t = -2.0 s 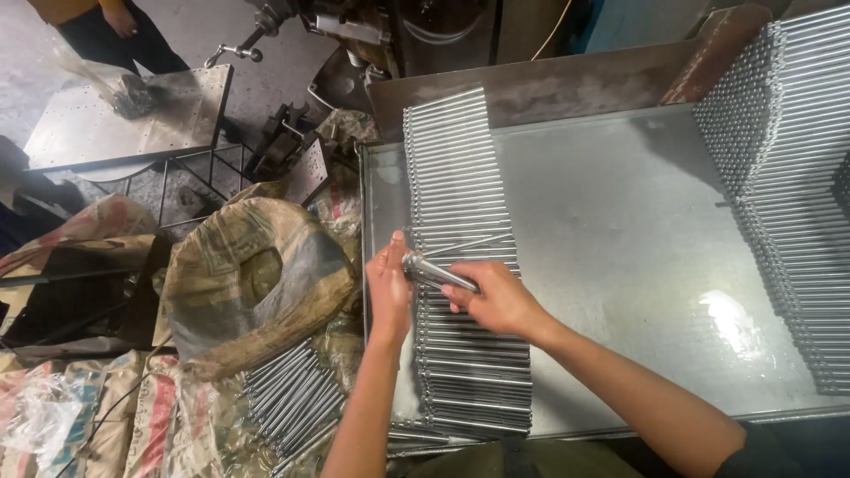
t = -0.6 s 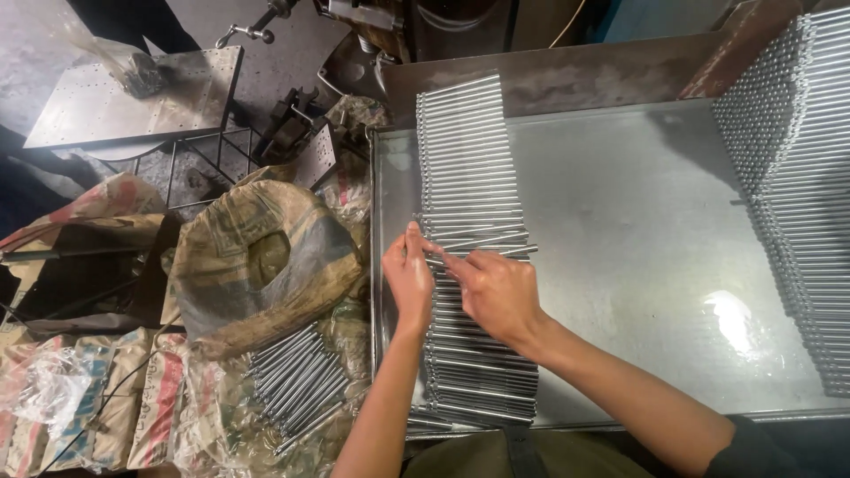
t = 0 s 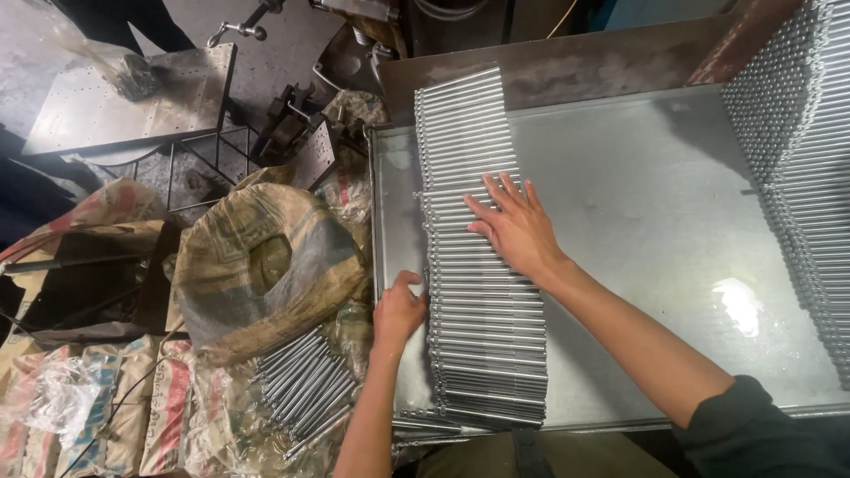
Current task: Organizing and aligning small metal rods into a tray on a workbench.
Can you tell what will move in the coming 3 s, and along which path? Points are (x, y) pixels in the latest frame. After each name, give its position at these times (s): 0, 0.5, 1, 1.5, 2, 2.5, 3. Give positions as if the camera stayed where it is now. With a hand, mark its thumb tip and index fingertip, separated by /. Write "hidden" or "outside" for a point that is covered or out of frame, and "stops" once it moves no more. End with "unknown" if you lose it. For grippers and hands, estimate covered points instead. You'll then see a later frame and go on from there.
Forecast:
small round metal ring gauge: hidden hidden hidden (395, 272) (415, 263) (418, 198) (420, 145)
single silver metal rod: hidden (425, 307) (397, 281) (428, 261) (446, 270) (467, 233) hidden
left hand: (425, 295)/(421, 283) (420, 305)/(413, 279) (403, 298)/(393, 300) (373, 234)/(413, 246) (414, 223)/(432, 245) (386, 198)/(390, 212) (440, 137)/(414, 115)
right hand: (468, 226)/(463, 201) (499, 211)/(500, 182) (508, 242)/(490, 224) (447, 261)/(416, 239) (464, 275)/(444, 267) (477, 241)/(460, 227) (472, 158)/(469, 131)

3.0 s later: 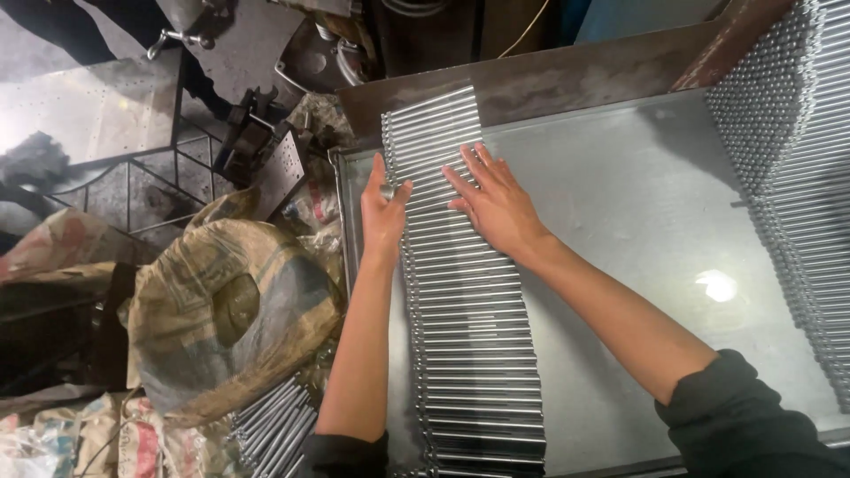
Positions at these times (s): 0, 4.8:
small round metal ring gauge: (388, 193) (323, 383)
left hand: (409, 184)/(378, 158) (311, 363)/(330, 367)
right hand: (446, 204)/(441, 173) (645, 250)/(681, 215)

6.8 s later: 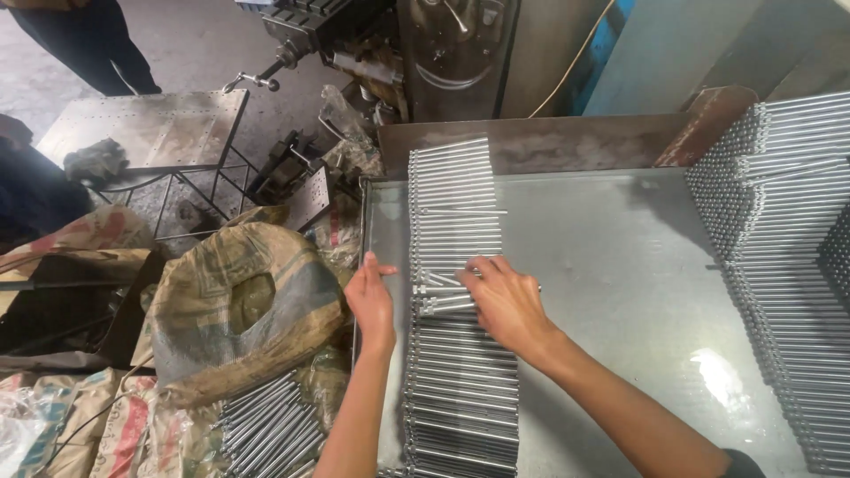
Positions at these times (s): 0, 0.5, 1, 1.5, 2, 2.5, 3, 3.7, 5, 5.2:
small round metal ring gauge: hidden hidden hidden (401, 323) (395, 323) hidden hidden hidden (399, 236) (400, 221)
bunch of silver metal rods: (458, 295) (445, 308) (445, 321) (439, 332) (438, 329) (436, 329) (451, 304) (437, 325) hidden hidden
left hand: (375, 260)/(400, 277) (401, 273)/(415, 304) (372, 279)/(397, 304) (384, 280)/(406, 309) (378, 283)/(400, 312) (397, 289)/(417, 321) (372, 287)/(399, 301) (387, 279)/(409, 305) (416, 232)/(399, 206) (416, 218)/(400, 193)
right hand: (486, 311)/(466, 289) (456, 333)/(452, 318) (474, 328)/(452, 302) (450, 345)/(442, 336) (453, 339)/(440, 329) (460, 342)/(439, 329) (487, 321)/(443, 291) (447, 329)/(434, 318) (458, 250)/(448, 227) (458, 238)/(474, 201)

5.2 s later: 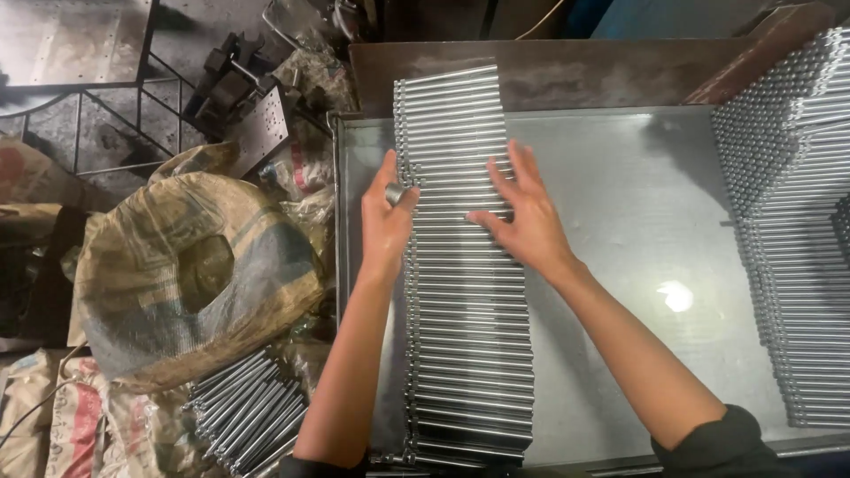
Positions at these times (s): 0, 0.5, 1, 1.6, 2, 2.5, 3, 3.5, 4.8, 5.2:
small round metal ring gauge: (394, 194) (412, 188) (371, 277) (326, 298) (402, 340) (404, 335) (409, 324) (413, 313) hidden (405, 317)
bunch of silver metal rods: hidden hidden outside (746, 161) (523, 293) (470, 365) (454, 317) (469, 320) (452, 320) (454, 315)
left hand: (417, 191)/(392, 154) (443, 192)/(412, 153) (397, 280)/(406, 247) (327, 277)/(310, 269) (390, 299)/(410, 319) (394, 291)/(419, 319) (388, 278)/(415, 308) (408, 263)/(428, 299) (401, 265)/(422, 300) (377, 267)/(414, 284)
right hand: (470, 216)/(491, 166) (534, 179)/(561, 128) (794, 138)/(830, 94) (742, 120)/(762, 103) (490, 303)/(499, 298) (470, 400)/(484, 410) (469, 354)/(462, 331) (458, 358)/(454, 337) (458, 341)/(457, 350) (476, 327)/(450, 298)

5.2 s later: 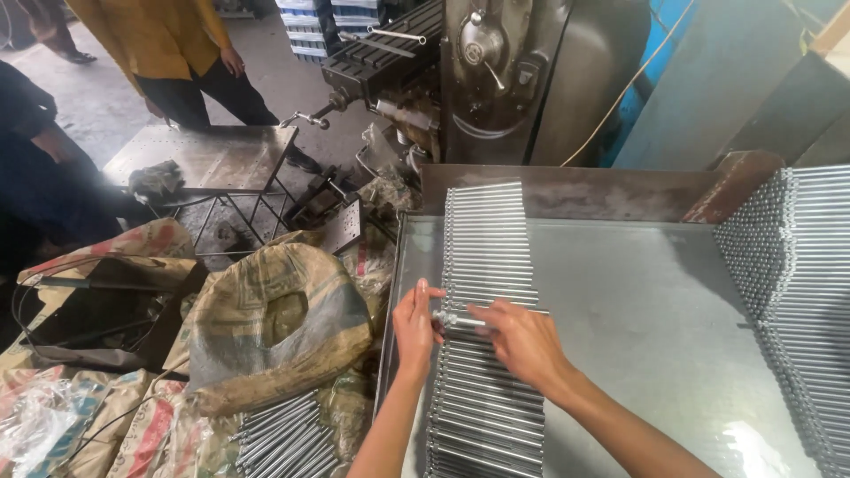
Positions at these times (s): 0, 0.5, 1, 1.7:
small round metal ring gauge: (436, 320) hidden hidden (406, 290)
bunch of silver metal rods: (471, 323) (470, 341) (487, 327) hidden
left hand: (421, 279)/(445, 298) (429, 295)/(452, 328) (437, 289)/(458, 317) (429, 278)/(417, 265)
right hand: (488, 332)/(470, 311) (479, 345)/(468, 341) (498, 341)/(467, 323) (507, 315)/(492, 294)

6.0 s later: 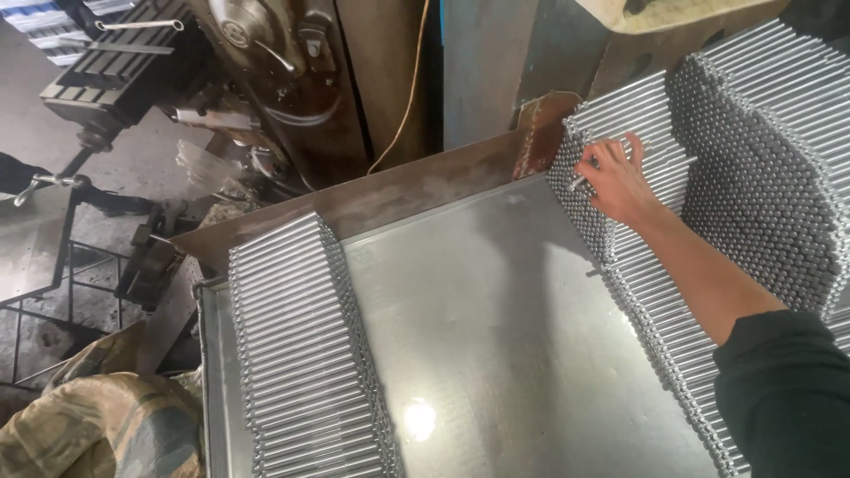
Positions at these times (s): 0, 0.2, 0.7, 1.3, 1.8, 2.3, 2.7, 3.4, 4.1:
bunch of silver metal rods: (602, 166) (624, 137) outside outside outside outside outside outside outside
right hand: (597, 196)/(583, 168) (589, 132)/(600, 130) outside/(251, 444) outside outside outside outside outside outside

